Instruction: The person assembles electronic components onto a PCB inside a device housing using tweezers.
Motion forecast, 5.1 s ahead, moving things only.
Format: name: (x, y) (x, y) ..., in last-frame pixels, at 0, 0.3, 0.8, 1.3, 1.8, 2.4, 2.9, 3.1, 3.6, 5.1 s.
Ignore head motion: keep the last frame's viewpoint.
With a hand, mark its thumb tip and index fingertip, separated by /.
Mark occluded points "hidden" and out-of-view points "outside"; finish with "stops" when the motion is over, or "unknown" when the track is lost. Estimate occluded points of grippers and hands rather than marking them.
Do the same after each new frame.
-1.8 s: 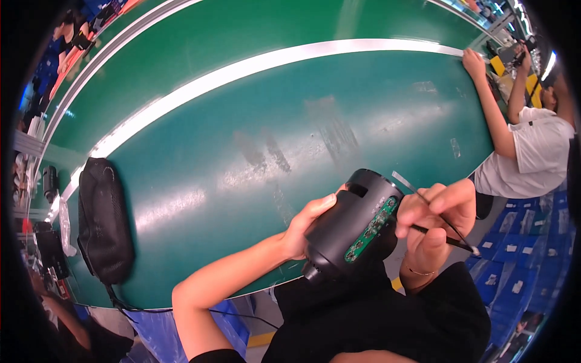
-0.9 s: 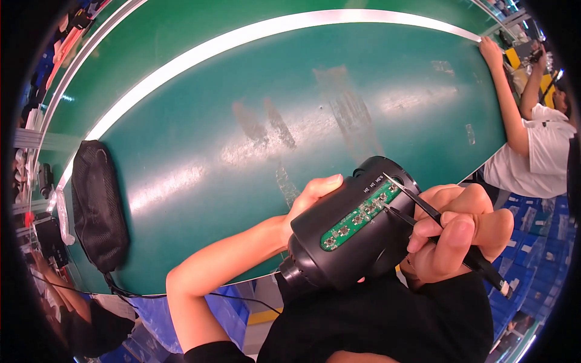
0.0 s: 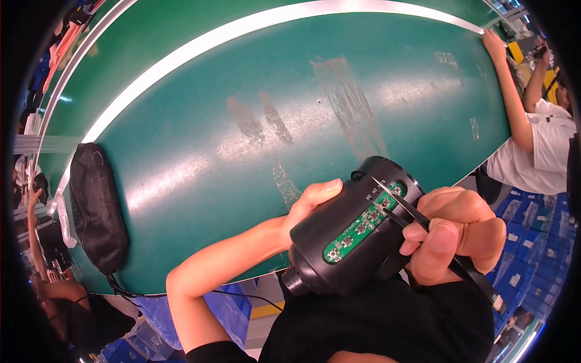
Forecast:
black cylindrical housing with green PCB: (354, 229) (355, 229) (356, 230) (355, 227) (355, 225) (356, 224) (310, 115) (195, 17) (165, 22) (116, 45)
black metal tweezers: (438, 240) (453, 239) (456, 234) (449, 230) (456, 225) (454, 225) (403, 72) (393, 76) (388, 72) (406, 77)
left hand: (339, 179)/(379, 203) (332, 177)/(377, 207) (330, 178)/(376, 206) (336, 177)/(378, 206) (331, 175)/(368, 192) (328, 170)/(382, 198) (271, 81)/(310, 82) outside/(186, 15) outside/(137, 17) (358, 253)/(358, 242)
right hand: (408, 227)/(439, 232) (474, 255)/(481, 234) (449, 228)/(473, 224) (431, 214)/(457, 218) (464, 204)/(474, 207) (429, 195)/(448, 208) (396, 47)/(399, 66) (373, 54)/(378, 73) (364, 57)/(373, 75) (396, 56)/(398, 74)

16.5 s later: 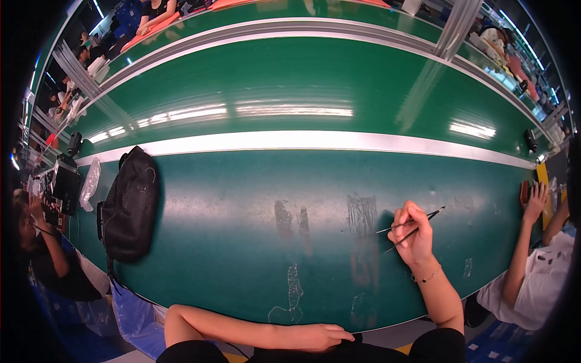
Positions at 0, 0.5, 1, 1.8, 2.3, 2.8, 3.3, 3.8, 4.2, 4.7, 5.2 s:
black cylindrical housing with green PCB: hidden (545, 192) (545, 192) (482, 204) (462, 213) (328, 297) (322, 330) stops
black metal tweezers: hidden hidden (413, 226) (505, 214) (482, 233) (433, 350) (372, 359) (370, 361) (364, 361) (380, 358) (376, 358)
left hand: (329, 343)/(331, 337) (329, 343)/(333, 336) (328, 343)/(332, 337) (330, 352)/(336, 347) (338, 335)/(352, 316) (303, 275)/(352, 277) (311, 298)/(359, 315) (312, 294)/(351, 327) (315, 299)/(351, 326) (312, 307)/(350, 313) (317, 302)/(347, 317)

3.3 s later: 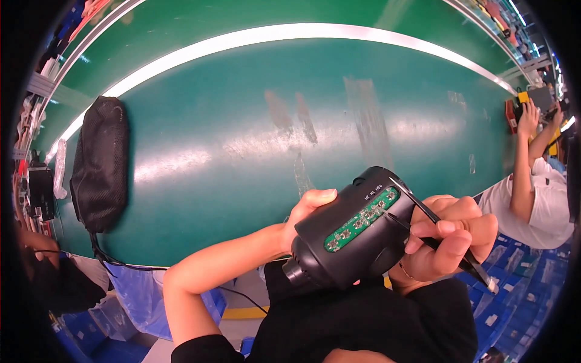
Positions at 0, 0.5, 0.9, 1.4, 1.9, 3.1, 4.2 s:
black cylindrical housing with green PCB: (352, 231) (354, 236) (355, 235) (355, 237) (354, 237) (357, 230) outside
black metal tweezers: (443, 236) (440, 242) (435, 242) (447, 236) (444, 236) (448, 225) (392, 96)
left hand: (332, 187)/(383, 211) (330, 186)/(381, 224) (334, 191)/(380, 224) (333, 202)/(370, 214) (335, 199)/(369, 217) (332, 194)/(362, 199) outside
right hand: (445, 240)/(445, 225) (437, 233)/(444, 234) (421, 232)/(434, 234) (457, 240)/(459, 226) (446, 224)/(445, 229) (455, 211)/(450, 215) (383, 78)/(373, 96)

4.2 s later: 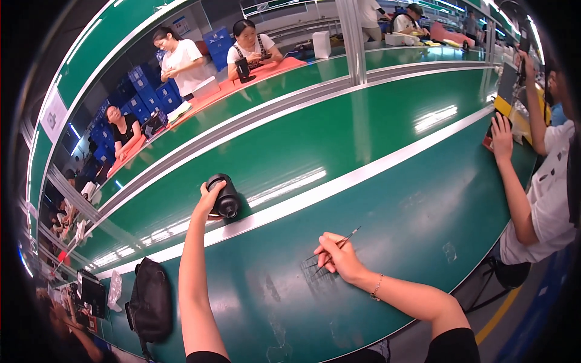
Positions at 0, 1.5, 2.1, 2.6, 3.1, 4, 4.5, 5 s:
black cylindrical housing with green PCB: (223, 196) (152, 222) stops
left hand: (225, 182)/(206, 184) outside outside/(340, 362) outside outside outside unknown
right hand: (323, 237)/(320, 254) (340, 232)/(335, 247) (339, 233)/(335, 248) unknown

